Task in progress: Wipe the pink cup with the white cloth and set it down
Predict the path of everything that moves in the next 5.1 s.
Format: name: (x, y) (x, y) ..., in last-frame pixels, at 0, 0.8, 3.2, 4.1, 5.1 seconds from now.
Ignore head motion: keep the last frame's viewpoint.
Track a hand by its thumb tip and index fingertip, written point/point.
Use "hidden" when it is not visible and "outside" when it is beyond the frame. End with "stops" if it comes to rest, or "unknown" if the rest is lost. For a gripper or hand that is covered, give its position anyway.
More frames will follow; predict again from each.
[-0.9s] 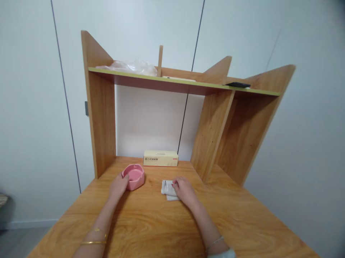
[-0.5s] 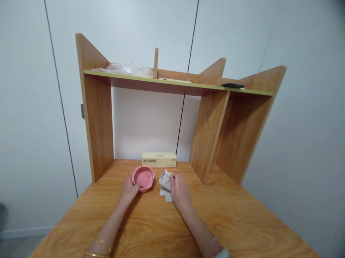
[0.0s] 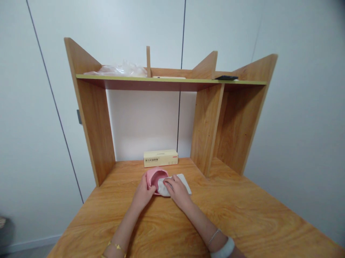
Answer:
pink faceted cup: (156, 180) (155, 178) (164, 177) (164, 182) hidden
white cloth: (172, 186) (172, 187) (173, 185) (176, 179) (172, 185)
left hand: (152, 186)/(149, 172) (153, 182)/(148, 173) (167, 188)/(161, 179) (163, 188)/(160, 179) unknown
right hand: (165, 184)/(162, 183) (165, 185)/(162, 181) (172, 179)/(180, 167) (172, 180)/(180, 163) (174, 180)/(178, 168)

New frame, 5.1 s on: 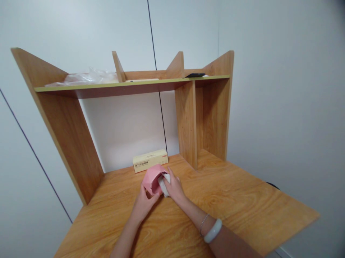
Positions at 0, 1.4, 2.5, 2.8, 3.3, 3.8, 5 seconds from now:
pink faceted cup: hidden (155, 179) (154, 179) (154, 179) (156, 187) (154, 179) (154, 181)

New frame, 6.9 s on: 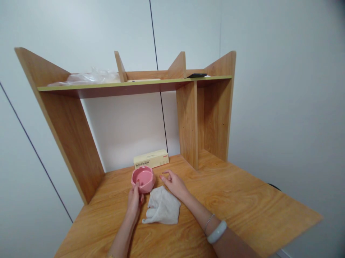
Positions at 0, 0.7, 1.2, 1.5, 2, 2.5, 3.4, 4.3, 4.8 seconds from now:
pink faceted cup: (143, 179) (163, 175) (186, 168) stops
white cloth: (163, 206) (163, 206) (163, 206) (163, 206) (163, 206) (163, 205) (166, 196) (172, 190) (174, 191)
left hand: (140, 181)/(144, 190) (154, 184)/(153, 180) (152, 189)/(153, 189) (152, 189)/(154, 189) (149, 185)/(151, 195) (155, 187)/(158, 200) (149, 184)/(159, 188) (160, 190)/(158, 179) (160, 196)/(164, 188)
right hand: (161, 178)/(163, 176) (172, 173)/(168, 171) (193, 167)/(191, 168) (194, 165)/(196, 163) (170, 187)/(156, 187) (175, 191)/(164, 192) (174, 188)/(172, 188) (178, 183)/(175, 180) (181, 175)/(181, 178)

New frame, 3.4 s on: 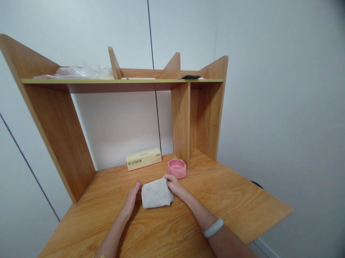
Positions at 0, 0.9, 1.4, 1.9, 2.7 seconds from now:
white cloth: (157, 193) (163, 187) (165, 188) (170, 190) (185, 184)
left hand: (140, 182)/(150, 185) (150, 188)/(150, 177) (150, 193)/(155, 186) (148, 195)/(156, 188) (146, 193)/(152, 187)
right hand: (165, 186)/(163, 186) (169, 181)/(166, 178) (172, 173)/(172, 176) (178, 186)/(177, 181) (156, 190)/(149, 183)

